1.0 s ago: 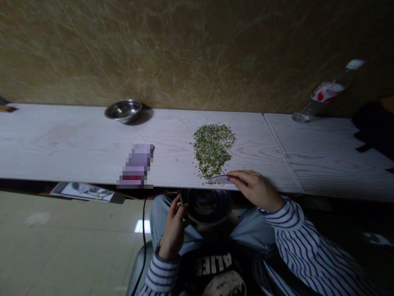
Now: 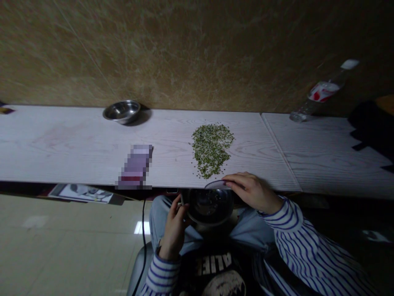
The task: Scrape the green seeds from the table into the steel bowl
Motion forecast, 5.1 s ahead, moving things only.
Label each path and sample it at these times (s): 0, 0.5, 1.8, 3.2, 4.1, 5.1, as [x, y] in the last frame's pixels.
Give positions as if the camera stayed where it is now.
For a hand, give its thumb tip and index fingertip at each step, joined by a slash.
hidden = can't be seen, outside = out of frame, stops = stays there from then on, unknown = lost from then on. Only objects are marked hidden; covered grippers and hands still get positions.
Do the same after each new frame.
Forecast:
clear plastic scraper: [217, 185] [211, 169] [233, 151] [234, 168] [234, 174] [237, 176]
right hand: [228, 182]/[220, 180] [222, 171]/[215, 166] [242, 154]/[237, 150] [242, 169]/[237, 165] [242, 175]/[237, 170] [247, 176]/[241, 172]

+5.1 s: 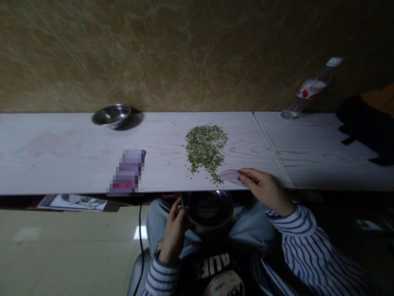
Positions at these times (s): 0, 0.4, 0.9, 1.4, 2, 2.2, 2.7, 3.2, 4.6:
large steel bowl: [208, 209] [207, 209] [207, 209] [207, 209] [207, 209] [206, 208] [205, 208] [203, 208] [200, 207]
clear plastic scraper: [231, 176] [230, 178] [229, 179] [223, 183] [225, 176] [226, 171] [222, 172] [218, 173] [208, 166]
left hand: [188, 206]/[184, 197] [186, 206]/[182, 197] [186, 206]/[182, 197] [186, 206]/[182, 197] [186, 206]/[182, 198] [184, 205]/[181, 197] [183, 206]/[179, 197] [181, 206]/[178, 197] [178, 206]/[175, 197]
right hand: [241, 176]/[235, 172] [239, 178]/[233, 174] [237, 180]/[231, 176] [234, 183]/[227, 180] [234, 176]/[228, 172] [233, 170]/[228, 166] [230, 171]/[225, 167] [226, 172]/[220, 168] [217, 167]/[211, 163]

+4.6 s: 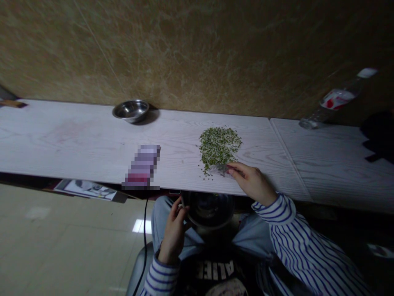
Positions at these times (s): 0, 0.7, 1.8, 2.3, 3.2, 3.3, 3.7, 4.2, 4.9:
clear plastic scraper: [221, 169] [218, 173] [220, 171] [215, 169] [218, 174] [219, 173] [213, 173] stops
right hand: [230, 171]/[224, 166] [229, 172]/[223, 168] [231, 172]/[225, 167] [225, 170]/[219, 166] [229, 174]/[223, 169] [228, 173]/[223, 169] [225, 173]/[219, 169] stops

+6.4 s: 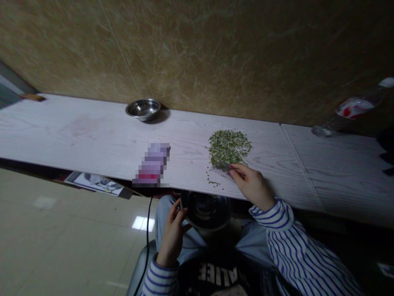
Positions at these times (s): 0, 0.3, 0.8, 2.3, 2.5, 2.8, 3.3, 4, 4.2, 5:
large steel bowl: [207, 210] [207, 210] [205, 209] [209, 215] [208, 216] [209, 220] [212, 225] [214, 225] [218, 227] [222, 219]
clear plastic scraper: [223, 169] [225, 171] [222, 166] [219, 176] [213, 181] [217, 185] [246, 188] [265, 191] [267, 190] [268, 183]
left hand: [185, 206]/[182, 199] [185, 207]/[181, 198] [183, 206]/[180, 197] [187, 210]/[185, 198] [186, 211]/[183, 199] [186, 218]/[183, 203] [191, 226]/[186, 209] [194, 225]/[189, 211] [196, 223]/[191, 209] [201, 211]/[196, 202]
right hand: [231, 171]/[226, 166] [234, 173]/[229, 168] [230, 168]/[225, 163] [228, 179]/[223, 173] [222, 183]/[217, 177] [227, 188]/[221, 182] [256, 192]/[252, 184] [274, 197]/[270, 189] [277, 196]/[272, 188] [276, 185]/[272, 180]

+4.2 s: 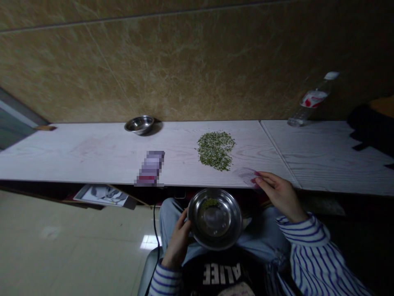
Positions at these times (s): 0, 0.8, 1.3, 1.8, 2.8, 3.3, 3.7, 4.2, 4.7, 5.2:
large steel bowl: [215, 219] [217, 211] [214, 211] [216, 211] [219, 211] stops
clear plastic scraper: [248, 176] [250, 170] [234, 172] [222, 162] [224, 154] [223, 163] [235, 159] [236, 162] [240, 162] [239, 168]
left hand: [193, 216]/[189, 207] [197, 205]/[193, 200] [194, 202]/[191, 197] [195, 202]/[192, 197] [200, 202]/[196, 197] [200, 202]/[196, 197] [199, 205]/[195, 198] [201, 205]/[196, 198] stops
right hand: [254, 178]/[254, 174] [255, 170]/[254, 168] [242, 172]/[237, 168] [230, 161]/[224, 158] [231, 155]/[226, 152] [232, 163]/[226, 159] [242, 160]/[239, 156] [243, 162]/[239, 159] [247, 162]/[244, 159] [247, 168]/[243, 165]

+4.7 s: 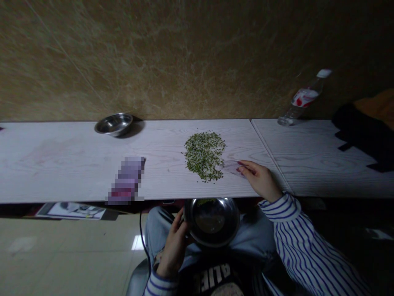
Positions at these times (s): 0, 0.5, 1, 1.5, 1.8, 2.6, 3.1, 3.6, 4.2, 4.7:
clear plastic scraper: [231, 167] [231, 173] [232, 178] [231, 177] [231, 175] [228, 179] [226, 177] [222, 179] [225, 175] [221, 180]
right hand: [239, 168]/[235, 164] [239, 174]/[235, 170] [242, 178]/[237, 173] [241, 178]/[236, 172] [240, 176]/[235, 171] [238, 179]/[232, 174] [235, 178]/[230, 173] [231, 179]/[226, 174] [233, 176]/[228, 171] [231, 178]/[225, 174]

